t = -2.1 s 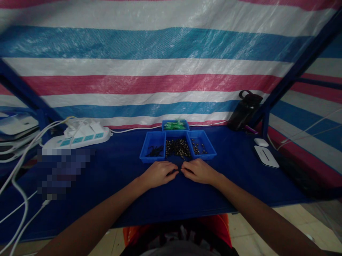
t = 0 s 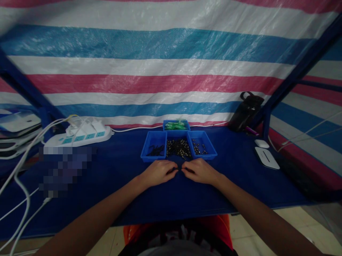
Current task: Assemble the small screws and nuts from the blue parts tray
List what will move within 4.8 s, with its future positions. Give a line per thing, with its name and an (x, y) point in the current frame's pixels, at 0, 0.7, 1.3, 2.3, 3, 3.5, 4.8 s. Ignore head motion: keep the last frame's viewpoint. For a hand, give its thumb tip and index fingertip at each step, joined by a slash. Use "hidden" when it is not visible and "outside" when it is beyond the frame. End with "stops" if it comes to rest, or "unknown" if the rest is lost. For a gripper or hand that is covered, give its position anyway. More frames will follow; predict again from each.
left hand: (177, 172)/(177, 170) (178, 173)/(178, 171) (176, 174)/(176, 175) (177, 174)/(177, 174) (179, 175)/(180, 174) (163, 151)/(162, 151) (174, 173)/(173, 172)
right hand: (184, 171)/(184, 172) (184, 173)/(185, 175) (183, 176)/(181, 174) (185, 172)/(184, 173) (183, 173)/(185, 176) (184, 166)/(181, 160) (188, 162)/(189, 157)

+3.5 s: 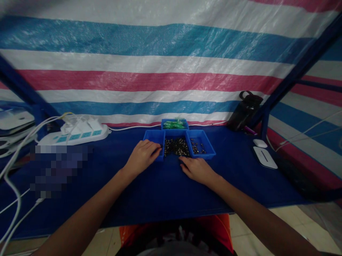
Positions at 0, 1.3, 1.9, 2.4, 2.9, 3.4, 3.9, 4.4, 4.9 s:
small black screw: hidden hidden (185, 159) (184, 161) (184, 160) (176, 172) (176, 170) stops
left hand: (160, 150)/(160, 150) (172, 172)/(171, 172) (172, 173)/(171, 173) (173, 173)/(171, 173) (172, 173)/(172, 172) (174, 175)/(174, 173) (173, 172)/(172, 173) stops
right hand: (182, 165)/(179, 159) (186, 161)/(187, 156) (187, 161)/(189, 161) (186, 163)/(188, 163) (187, 161)/(190, 162) (179, 173)/(181, 173) (180, 173)/(179, 170) stops

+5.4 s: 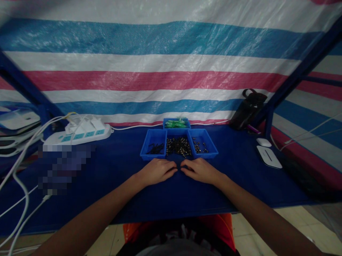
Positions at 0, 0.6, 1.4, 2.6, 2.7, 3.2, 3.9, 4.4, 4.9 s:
left hand: (176, 171)/(174, 170) (176, 169)/(173, 171) (176, 170)/(173, 172) (177, 170)/(173, 173) (178, 171)/(174, 173) (178, 171)/(175, 173) (177, 171)/(173, 173) (178, 175)/(175, 175) (174, 199)/(175, 181)
right hand: (183, 171)/(181, 168) (182, 170)/(180, 166) (183, 170)/(181, 168) (183, 173)/(181, 170) (183, 174)/(182, 171) (182, 174)/(180, 170) (183, 170)/(182, 170) (182, 176)/(182, 177) (182, 175)/(182, 174)

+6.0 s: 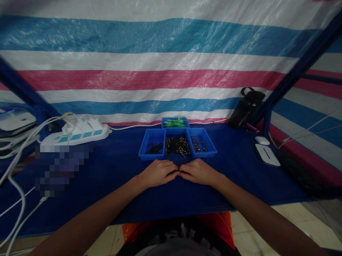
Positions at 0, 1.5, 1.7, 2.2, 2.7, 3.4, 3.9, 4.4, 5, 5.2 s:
left hand: (178, 173)/(175, 174) (177, 173)/(178, 167) (176, 174)/(181, 166) (176, 169)/(177, 166) (176, 171)/(177, 170) (175, 170)/(176, 168) (177, 170)/(177, 166) (176, 170)/(177, 167) (176, 173)/(175, 172) (175, 172)/(174, 172)
right hand: (180, 175)/(183, 175) (182, 167)/(180, 168) (182, 167)/(180, 168) (182, 167)/(180, 168) (181, 171)/(181, 171) stops

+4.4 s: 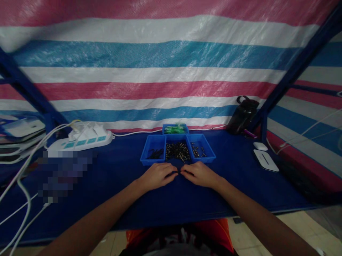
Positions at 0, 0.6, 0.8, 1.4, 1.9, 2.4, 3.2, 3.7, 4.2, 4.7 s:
left hand: (177, 175)/(177, 173) (177, 178)/(176, 178) (175, 178)/(175, 177) (174, 176)/(176, 174) (176, 176)/(180, 172) (174, 177)/(174, 178) (175, 178)/(172, 181) (174, 175)/(175, 175) (177, 177)/(178, 175) (176, 177)/(175, 178)

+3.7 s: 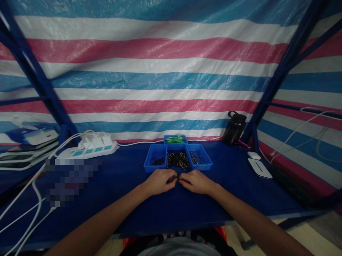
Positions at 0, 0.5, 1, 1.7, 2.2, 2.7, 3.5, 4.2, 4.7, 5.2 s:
left hand: (175, 181)/(176, 180) (178, 182)/(178, 180) (177, 183)/(176, 184) (176, 181)/(176, 180) (177, 180)/(180, 178) (177, 180)/(178, 179) (176, 183)/(173, 185) (176, 181)/(177, 180) (179, 181)/(181, 181) (160, 156)/(161, 155)
right hand: (181, 182)/(182, 183) (180, 181)/(182, 184) (181, 183)/(183, 184) (182, 181)/(183, 182) (181, 179)/(183, 181) (182, 180)/(183, 182) (182, 182)/(181, 180) (181, 182)/(181, 182) (180, 182)/(181, 183) (184, 175)/(182, 169)

